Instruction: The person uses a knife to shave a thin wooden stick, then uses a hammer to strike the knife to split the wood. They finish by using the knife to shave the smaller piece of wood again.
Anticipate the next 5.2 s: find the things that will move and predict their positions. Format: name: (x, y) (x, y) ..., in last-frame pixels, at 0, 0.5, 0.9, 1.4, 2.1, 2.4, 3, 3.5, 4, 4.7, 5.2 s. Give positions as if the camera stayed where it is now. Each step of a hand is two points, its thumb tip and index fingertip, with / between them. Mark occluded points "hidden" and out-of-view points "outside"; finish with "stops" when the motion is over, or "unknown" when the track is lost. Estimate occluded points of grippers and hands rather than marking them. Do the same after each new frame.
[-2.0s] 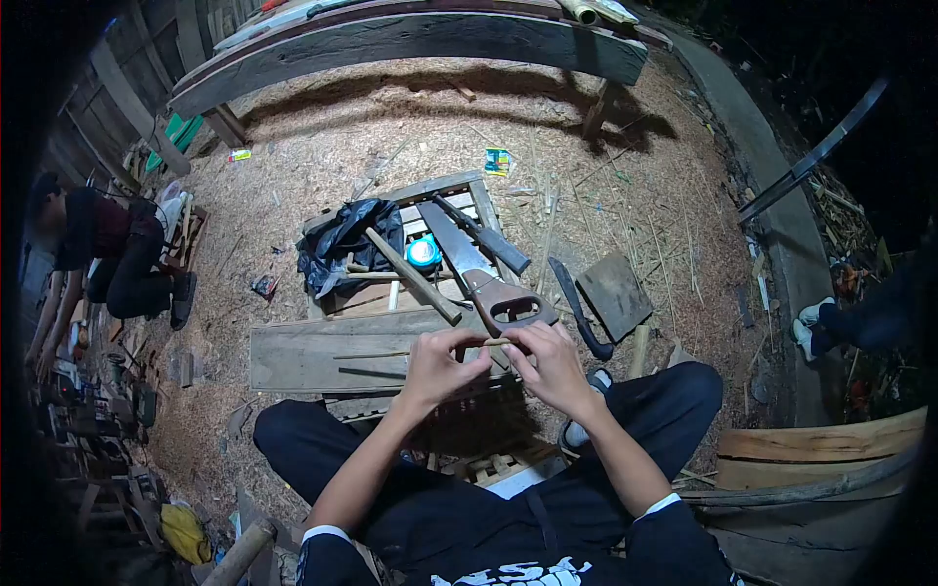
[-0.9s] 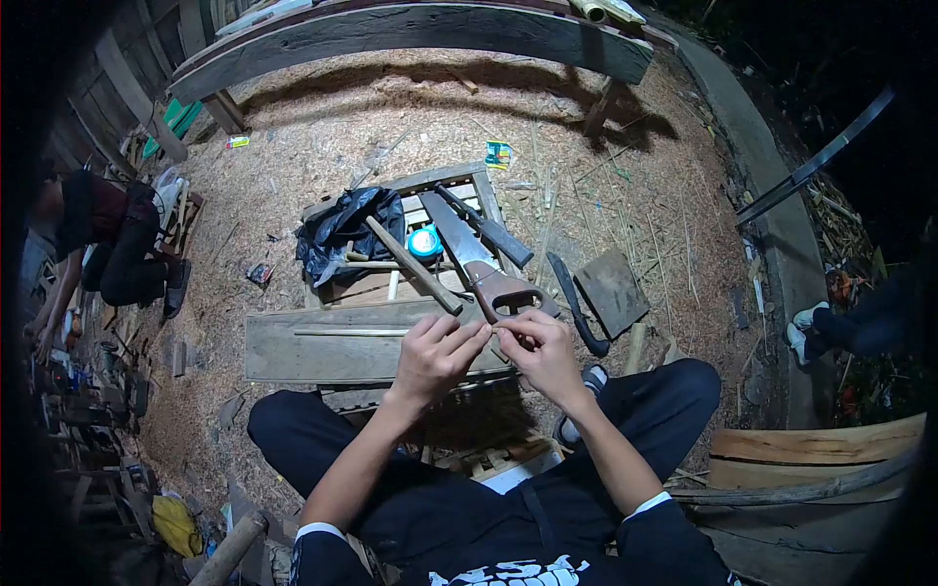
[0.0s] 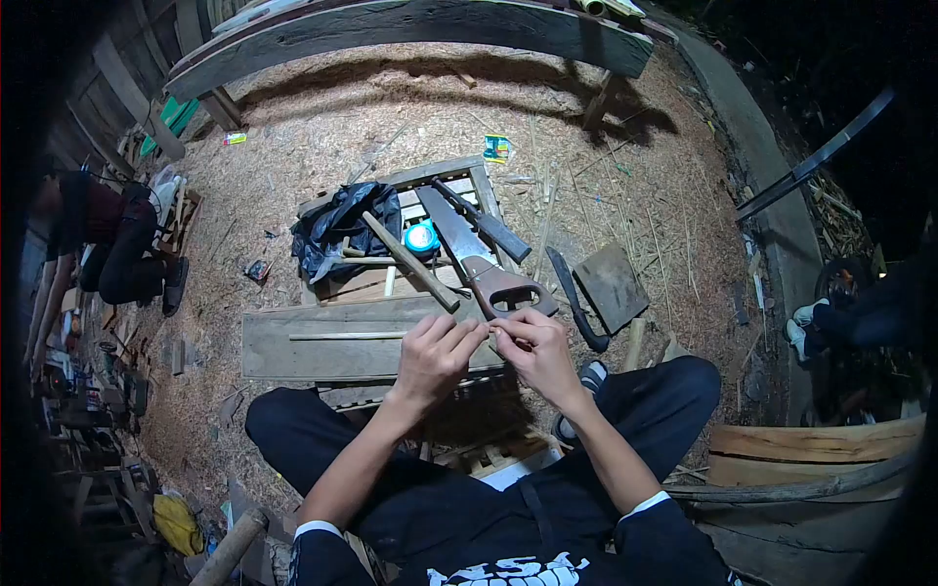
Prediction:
thin bamboo stick: (393, 335) (396, 329) (396, 331) (398, 330) (390, 336) (386, 336) (380, 336) (398, 332) (457, 331) (467, 330) (449, 329)
hand saw with brown handle: (476, 259) (476, 259) (476, 259) (476, 259) (476, 259) (474, 259) (473, 264) (518, 265) (576, 300) (577, 312) (567, 316)
left hand: (468, 334)/(482, 323) (477, 334)/(481, 321) (477, 335)/(481, 323) (477, 336)/(480, 325) (468, 335)/(468, 324) (458, 333)/(461, 317) (451, 330)/(459, 311) (473, 330)/(471, 318) (524, 335)/(530, 324) (533, 332)/(533, 319) (520, 333)/(521, 317)
right hand: (497, 332)/(493, 317) (498, 332)/(495, 314) (499, 328)/(494, 315) (496, 336)/(493, 318) (504, 329)/(507, 300) (498, 326)/(506, 300) (506, 317)/(512, 293) (553, 340)/(554, 345) (601, 350)/(608, 336) (586, 362)/(593, 345) (577, 368)/(588, 352)

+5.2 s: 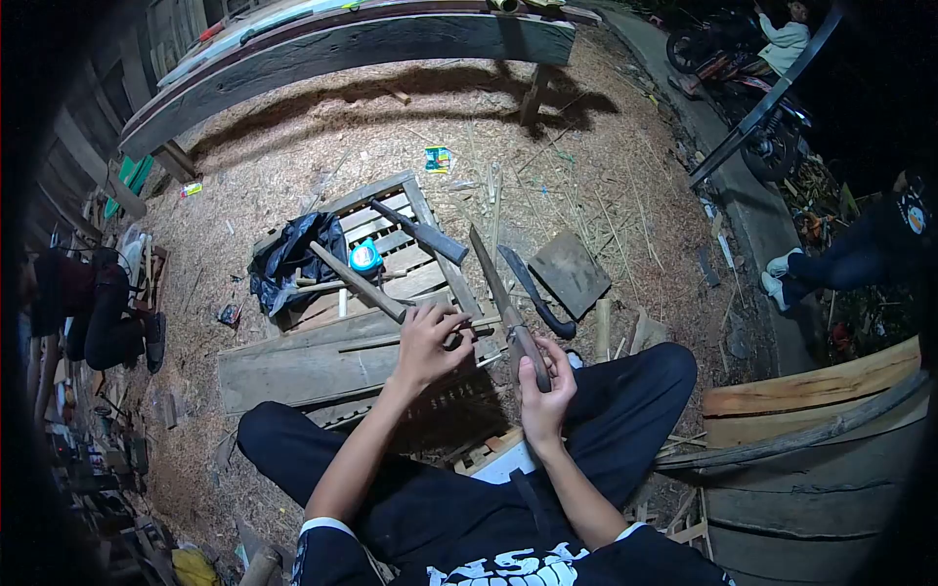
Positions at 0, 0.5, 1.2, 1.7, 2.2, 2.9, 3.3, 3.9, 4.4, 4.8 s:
left hand: (467, 331)/(465, 316) (461, 351)/(452, 323) (477, 327)/(474, 316) (474, 329)/(476, 315) (473, 326)/(478, 315) (476, 327)/(474, 314) (470, 367)/(466, 318) (457, 330)/(459, 301) (463, 336)/(472, 307) (468, 336)/(475, 316)
right hand: (524, 355)/(534, 338) (522, 358)/(533, 342) (530, 360)/(544, 342) (529, 365)/(540, 348) (512, 375)/(526, 351) (510, 375)/(522, 350) (513, 368)/(523, 342) (509, 358)/(518, 337) (520, 369)/(532, 347) (522, 370)/(532, 348)

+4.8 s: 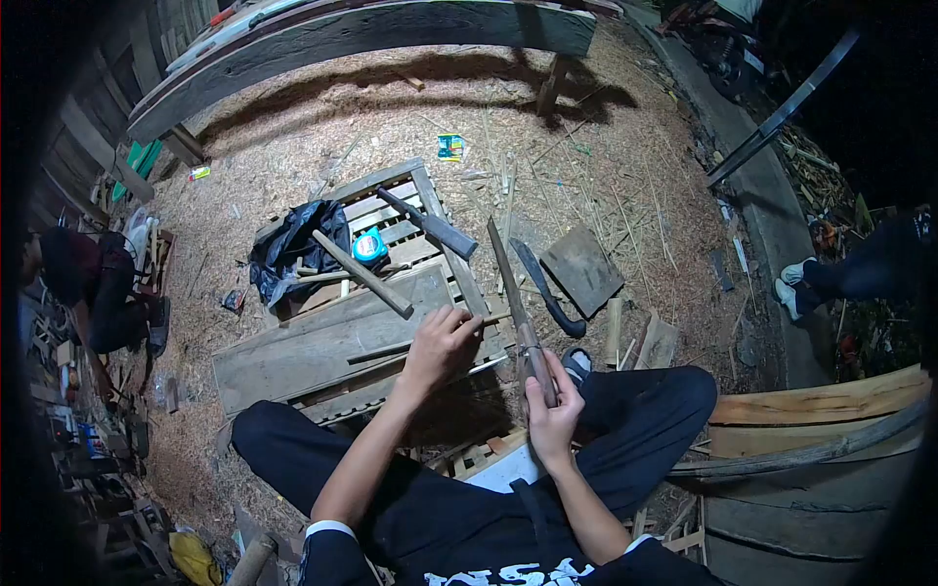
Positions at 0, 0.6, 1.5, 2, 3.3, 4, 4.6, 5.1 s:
hand saw with brown handle: (519, 312) (512, 322) (511, 327) (511, 328) (512, 334) (512, 335) (510, 333) (516, 344)
left hand: (474, 335)/(481, 315) (486, 329)/(489, 315) stops
right hand: (528, 375)/(540, 351) (525, 383)/(537, 359) (528, 382)/(538, 361) (529, 380)/(539, 359) (526, 390)/(535, 371) (529, 389)/(538, 369) (528, 379)/(535, 359) (534, 395)/(540, 374)

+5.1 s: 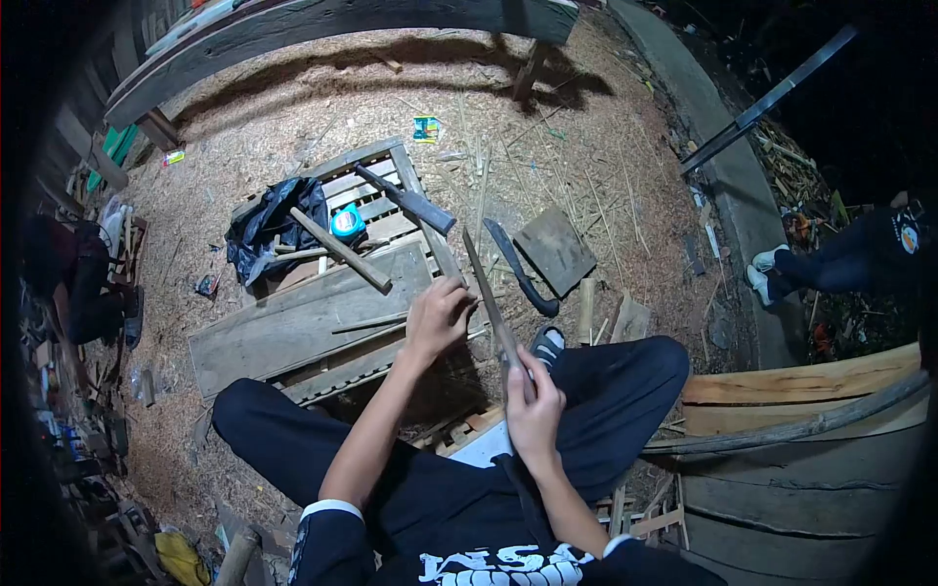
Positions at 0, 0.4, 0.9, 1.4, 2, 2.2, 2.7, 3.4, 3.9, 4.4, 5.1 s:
hand saw with brown handle: (495, 315) (491, 301) (498, 328) (492, 310) (488, 304) (495, 321) (498, 330) (502, 340) (490, 308) (500, 331) (494, 312)
right hand: (515, 365)/(520, 345) (507, 352)/(513, 333) (514, 370)/(520, 350) (509, 357)/(514, 337) (504, 348)/(509, 329) (508, 372)/(515, 351) (517, 375)/(522, 357) (519, 387)/(526, 366) (504, 351)/(508, 332) (517, 376)/(522, 353) (508, 351)/(510, 337)

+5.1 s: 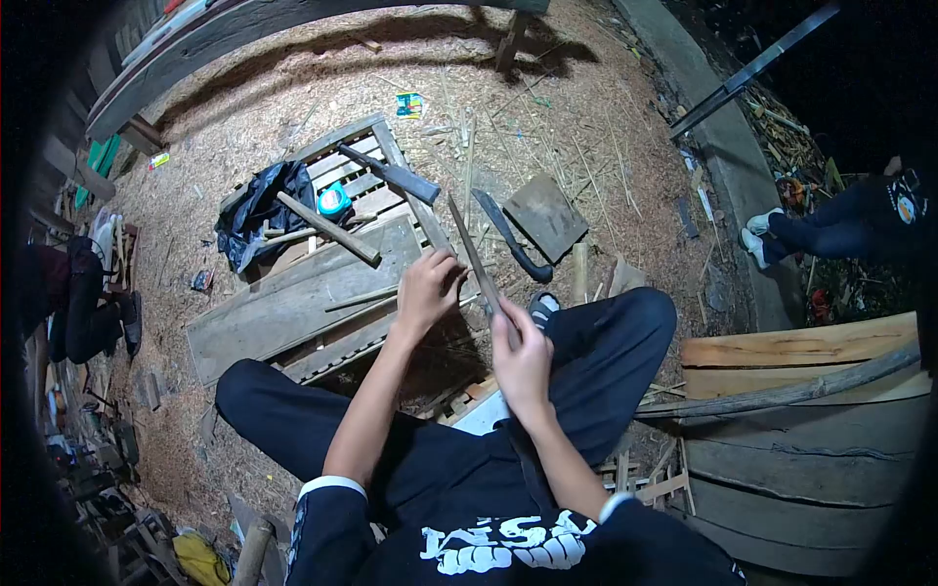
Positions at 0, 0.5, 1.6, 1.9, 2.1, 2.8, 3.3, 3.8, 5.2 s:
hand saw with brown handle: (482, 275) (493, 301) (480, 272) (480, 271) (492, 299) (479, 274) (490, 298) (478, 270) (491, 301)
right hand: (498, 313)/(501, 300) (514, 349)/(517, 330) (496, 312)/(501, 298) (498, 310)/(503, 295) (513, 342)/(518, 324) (497, 312)/(502, 299) (513, 340)/(517, 322) (501, 315)/(505, 299) (516, 341)/(519, 323)

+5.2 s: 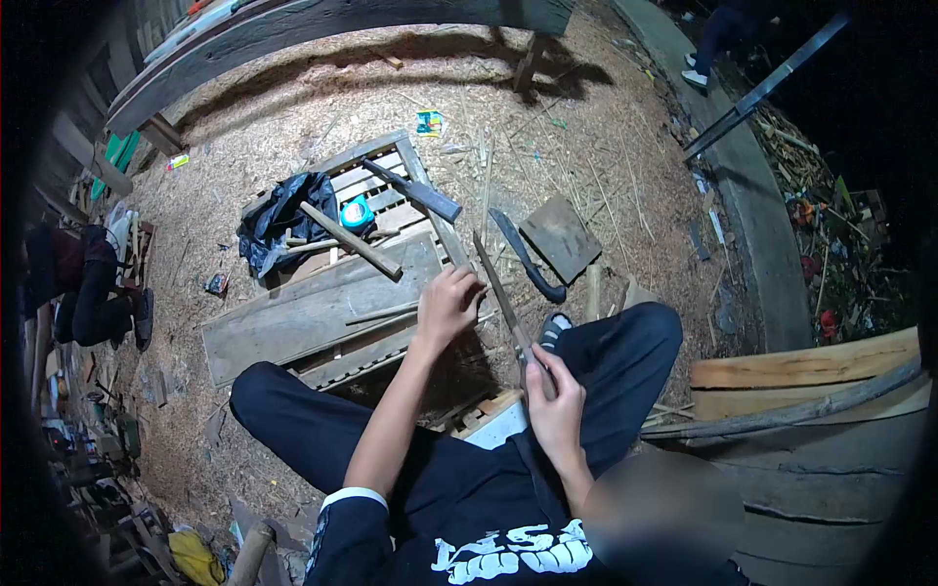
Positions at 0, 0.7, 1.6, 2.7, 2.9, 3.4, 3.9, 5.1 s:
hand saw with brown handle: (510, 318) (506, 307) (514, 328) (504, 304) (504, 301) (501, 289) (498, 291) (501, 298)
right hand: (533, 357)/(536, 340) (524, 349)/(530, 332) (535, 368)/(538, 353) (521, 350)/(525, 333) (523, 348)/(526, 331) (519, 336)/(524, 320) stops

